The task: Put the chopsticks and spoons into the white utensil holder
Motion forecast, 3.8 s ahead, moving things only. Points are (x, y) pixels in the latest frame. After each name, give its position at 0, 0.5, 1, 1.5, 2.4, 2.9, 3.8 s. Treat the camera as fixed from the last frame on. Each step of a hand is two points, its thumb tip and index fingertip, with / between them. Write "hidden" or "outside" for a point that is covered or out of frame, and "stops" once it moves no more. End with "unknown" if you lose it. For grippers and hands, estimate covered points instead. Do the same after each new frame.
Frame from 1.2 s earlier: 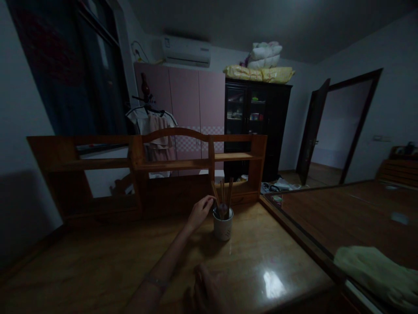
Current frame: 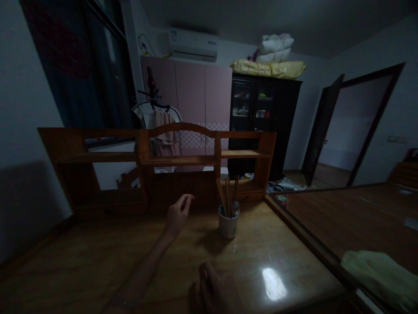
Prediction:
white utensil holder: (229, 223) (229, 223) (229, 223) (222, 224) (200, 233) (196, 238) (194, 234)
bunch of chopsticks and spoons: (229, 200) (229, 200) (229, 200) (222, 200) (196, 211) (191, 216) (173, 224)
left hand: (191, 200)/(194, 200) (166, 214)/(168, 217) (177, 226)/(179, 230) (176, 223)/(180, 224) (184, 232)/(178, 212) (191, 238)/(187, 216) (188, 234)/(190, 215)
right hand: (201, 280)/(200, 279) (202, 278)/(201, 276) (228, 228)/(238, 202) (215, 225)/(220, 209) (192, 238)/(199, 215) (190, 246)/(196, 219) (192, 245)/(195, 217)

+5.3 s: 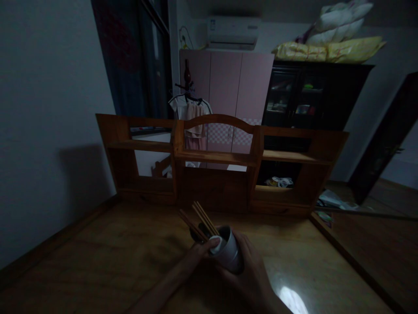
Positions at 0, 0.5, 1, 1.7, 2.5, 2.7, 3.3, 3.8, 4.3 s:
left hand: (217, 238)/(221, 228) (210, 229)/(220, 229) (205, 223)/(214, 227) (212, 227)/(215, 226) (218, 236)/(217, 227) (215, 231)/(216, 226) (216, 234)/(214, 226) (218, 241)/(220, 230) (215, 235)/(217, 230)

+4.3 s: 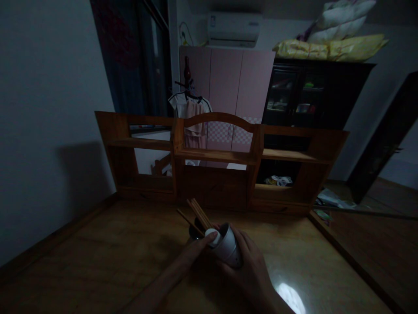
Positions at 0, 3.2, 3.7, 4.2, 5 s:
white utensil holder: (227, 246) (234, 235) (234, 237) (235, 237) (175, 210)
bunch of chopsticks and spoons: (202, 225) (104, 247) (92, 259) (75, 279) (75, 279)
left hand: (215, 233)/(216, 228) (126, 225)/(124, 214) unknown
right hand: (226, 260)/(231, 226) (236, 249)/(239, 221) (235, 251)/(238, 222) (237, 254)/(243, 225) (247, 244)/(248, 262)

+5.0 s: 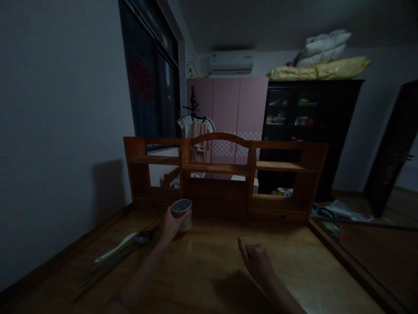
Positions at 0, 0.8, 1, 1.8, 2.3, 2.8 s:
white utensil holder: (182, 215) (169, 217) stops
right hand: (241, 242)/(244, 261) (237, 244)/(242, 263) (237, 242)/(236, 251) (242, 239)/(239, 231) (242, 240)/(238, 236) (239, 241)/(238, 244)

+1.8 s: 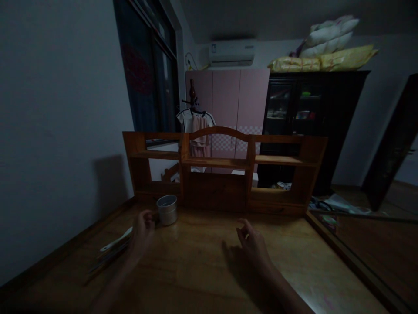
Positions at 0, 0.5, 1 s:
left hand: (154, 218)/(153, 214) (153, 228)/(152, 228) (120, 255)/(119, 272)
right hand: (240, 229)/(237, 223) (240, 231)/(236, 227) (237, 232)/(236, 234)

